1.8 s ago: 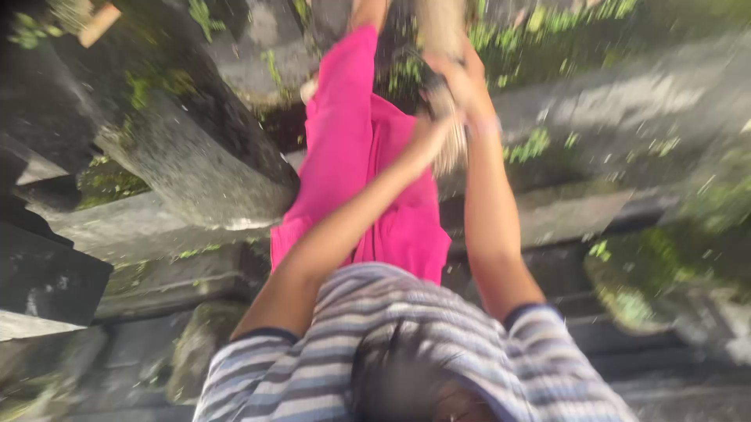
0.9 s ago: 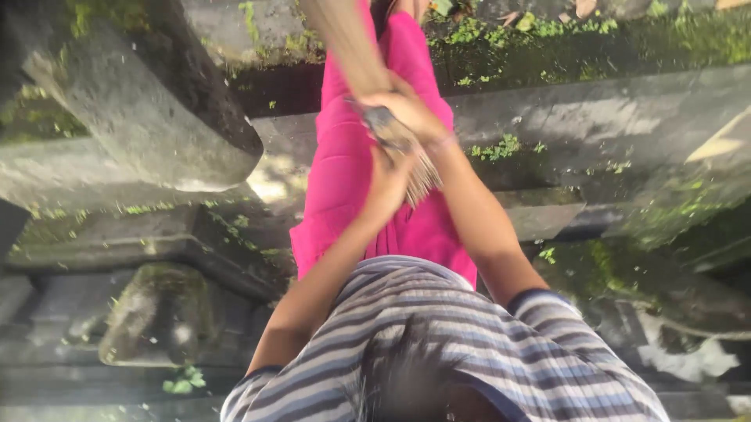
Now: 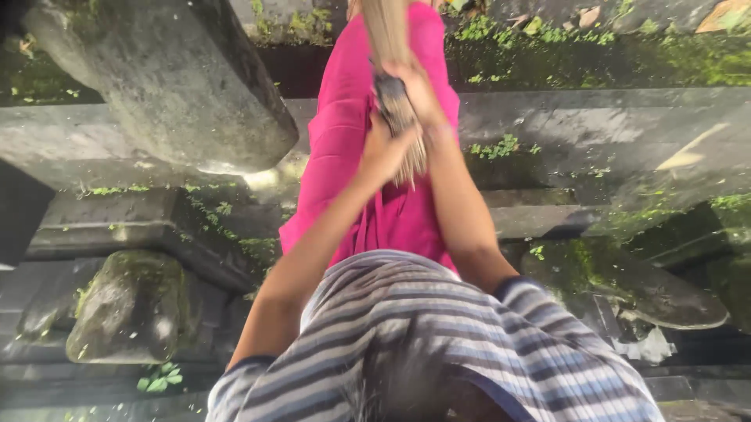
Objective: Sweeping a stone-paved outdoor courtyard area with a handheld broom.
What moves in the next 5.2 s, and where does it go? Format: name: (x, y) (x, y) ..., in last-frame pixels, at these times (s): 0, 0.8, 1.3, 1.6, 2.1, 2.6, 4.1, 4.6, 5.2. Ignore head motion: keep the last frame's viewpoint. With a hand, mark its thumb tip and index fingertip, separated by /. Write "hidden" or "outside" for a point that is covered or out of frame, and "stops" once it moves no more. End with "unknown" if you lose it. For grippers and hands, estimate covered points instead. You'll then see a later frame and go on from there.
bundled stick broom: (392, 64) (369, 82) (402, 104) (359, 100) (370, 104) (395, 157) hidden (556, 77) (424, 53)
left hand: (414, 120)/(388, 103) (401, 129)/(385, 108) (420, 174)/(408, 144) (409, 167)/(387, 137) (411, 155)/(402, 135) (471, 271)/(485, 239) (465, 173)/(472, 159) (454, 157)/(454, 144) (470, 139)/(488, 118)
right hand: (385, 56)/(382, 35) (360, 72)/(362, 49) (390, 110)/(397, 79) (355, 114)/(355, 74) (361, 110)/(367, 70) (448, 261)/(457, 192) unknown

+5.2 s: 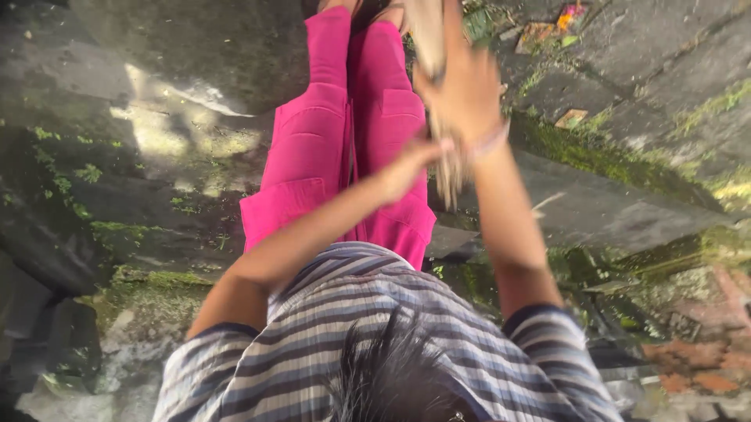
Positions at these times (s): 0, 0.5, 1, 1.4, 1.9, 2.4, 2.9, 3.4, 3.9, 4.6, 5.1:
bundled stick broom: (432, 59) (431, 114) (426, 122) (388, 71) (395, 74) (362, 75) (367, 80) (359, 83) (433, 118) (397, 102) (405, 116)
left hand: (449, 146)/(459, 134) (452, 237)/(463, 208) (452, 207)/(455, 195) (406, 109)/(396, 103) (401, 69)/(393, 55) (389, 120)/(389, 117) (405, 151)/(388, 124) (390, 143)/(387, 133) (428, 156)/(423, 143) (384, 131)/(382, 144) (416, 94)/(418, 105)
right hand: (417, 65)/outside (424, 177)/(457, 111) (421, 161)/(443, 109) (384, 61)/(397, 42) (407, 26)/(399, 22) (360, 75)/(362, 67) (363, 88)/(373, 51) (361, 94)/(374, 79) (432, 108)/(447, 94) (392, 90)/(417, 84) unknown

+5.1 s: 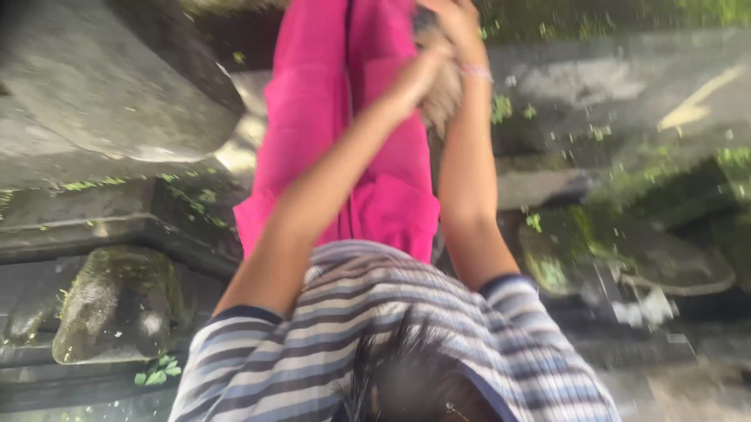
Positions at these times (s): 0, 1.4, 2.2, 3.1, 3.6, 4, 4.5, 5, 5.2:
bundled stick broom: (437, 76) outside outside outside hidden hidden hidden hidden hidden
left hand: (442, 45)/(452, 54) outside outside outside unknown

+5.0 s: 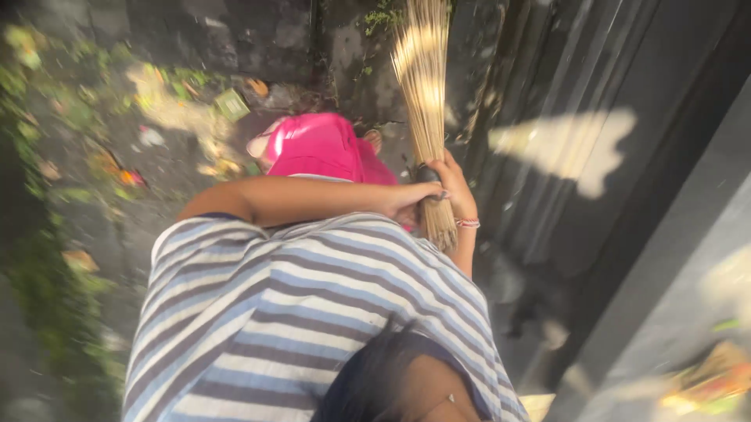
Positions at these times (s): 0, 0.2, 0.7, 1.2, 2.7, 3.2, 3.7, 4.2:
bundled stick broom: (427, 123) (398, 89) outside outside outside outside outside outside
left hand: (445, 191)/(449, 209) (443, 140)/(452, 156) outside outside outside outside outside outside
right hand: (432, 156)/(427, 143) (415, 117)/(410, 99) outside outside outside outside outside unknown

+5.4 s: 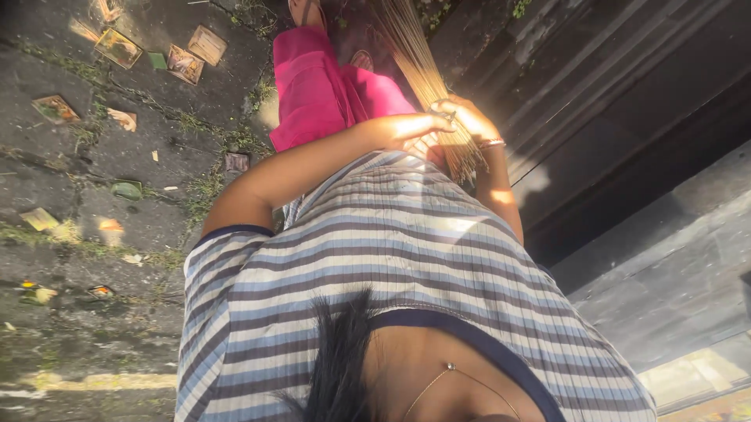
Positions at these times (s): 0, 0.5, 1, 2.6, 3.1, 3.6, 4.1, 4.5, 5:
bundled stick broom: (432, 91) (440, 97) (401, 122) (415, 95) (426, 58) (458, 74) (427, 91) (376, 105) (431, 61)
left hand: (454, 125)/(450, 145) (450, 137)/(454, 146) (409, 112)/(415, 121) (409, 79)/(422, 82) (407, 55)/(419, 56) (448, 64)/(452, 66) (449, 105)/(452, 104) (381, 113)/(390, 117) (441, 78)/(451, 81)
right hand: (438, 104)/(432, 101) (436, 104)/(439, 89) (385, 107)/(387, 102) unknown

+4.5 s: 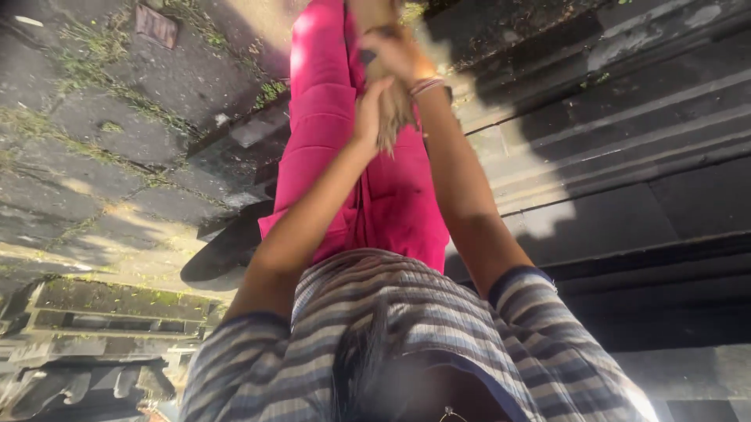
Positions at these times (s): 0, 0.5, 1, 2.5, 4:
bundled stick broom: (383, 59) (493, 30) (273, 61) (277, 6) (197, 5)
left hand: (385, 74)/(395, 85) (490, 61)/(500, 70) (314, 120)/(330, 117) (316, 53)/(337, 55) (192, 38)/(230, 31)
right hand: (357, 58)/(355, 51) (464, 9)/outside (288, 91)/(293, 65) (266, 29)/(270, 37) outside

